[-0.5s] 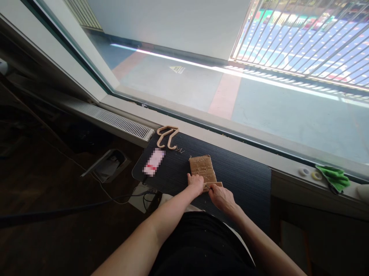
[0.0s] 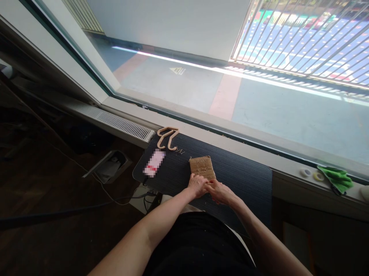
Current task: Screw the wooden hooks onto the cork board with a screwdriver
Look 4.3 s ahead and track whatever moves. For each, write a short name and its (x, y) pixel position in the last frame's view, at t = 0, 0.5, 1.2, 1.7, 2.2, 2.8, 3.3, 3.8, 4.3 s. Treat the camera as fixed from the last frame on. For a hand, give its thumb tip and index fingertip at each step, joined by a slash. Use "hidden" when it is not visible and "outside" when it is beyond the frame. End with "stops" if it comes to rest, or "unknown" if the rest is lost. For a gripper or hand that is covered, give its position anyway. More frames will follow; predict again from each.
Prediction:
left hand: (210, 188)/(208, 186) (210, 189)/(208, 189) (210, 188)/(208, 189) (202, 188)/(203, 185) (202, 187)/(203, 185) (204, 187)/(202, 184) (204, 189)/(203, 185) (198, 190)/(199, 186) (198, 189)/(199, 186)
right hand: (209, 188)/(211, 186) (211, 191)/(212, 188) (212, 193)/(214, 189) (210, 194)/(211, 188) (212, 192)/(212, 191) (206, 195)/(207, 188) (206, 192)/(208, 186) (208, 196)/(208, 190) (212, 190)/(210, 190)

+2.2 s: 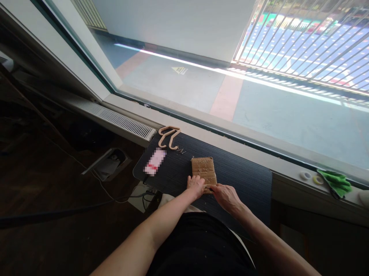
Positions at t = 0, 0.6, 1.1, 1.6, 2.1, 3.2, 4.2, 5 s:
right hand: (213, 193)/(212, 191) (207, 195)/(208, 189) (207, 192)/(208, 186) (209, 196)/(209, 190) (213, 190)/(211, 191) (208, 191)/(209, 185) (208, 191)/(209, 185) unknown

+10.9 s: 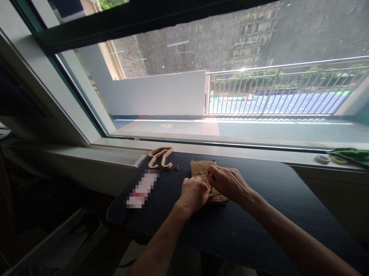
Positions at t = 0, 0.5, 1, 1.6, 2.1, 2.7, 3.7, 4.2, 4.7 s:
wooden hook: (213, 195) (212, 194) (202, 191) stops
left hand: (209, 192)/(207, 195) (208, 193)/(207, 193) (204, 191)/(198, 176) (202, 196)/(196, 179) (203, 197)/(197, 182) stops
right hand: (211, 174)/(212, 177) (211, 172)/(214, 174) (211, 175)/(217, 178) (208, 176)/(212, 178) (214, 182)/(214, 186) (212, 183)/(212, 185) (210, 175)/(216, 179) (212, 178)/(218, 183) (213, 184)/(216, 185)

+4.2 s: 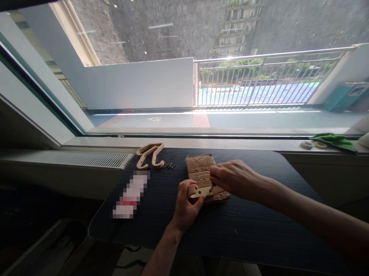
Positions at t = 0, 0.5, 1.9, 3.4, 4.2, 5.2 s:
small dark screwdriver: (212, 186) (212, 188) (213, 190) (212, 177) (213, 181) (211, 184)
right hand: (212, 176)/(219, 181) (215, 183)/(218, 184) (212, 176)/(216, 179) (209, 169)/(208, 169) (210, 165)/(215, 171) (210, 172)/(213, 174)

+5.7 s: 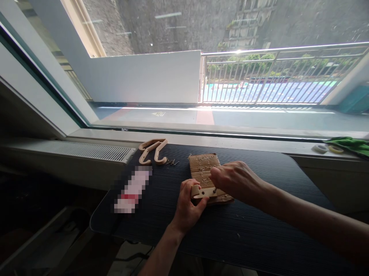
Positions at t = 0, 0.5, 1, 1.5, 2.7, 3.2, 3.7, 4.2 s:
small dark screwdriver: (216, 188) (216, 185) (218, 186) (220, 186) (219, 188) (223, 186) (219, 188) (224, 187)
right hand: (216, 173)/(220, 181) (221, 185)/(223, 186) (217, 177)/(224, 183) (223, 188)/(223, 188) (221, 183)/(226, 188) (225, 188)/(228, 190) (223, 187)/(229, 193) (227, 188)/(231, 189)

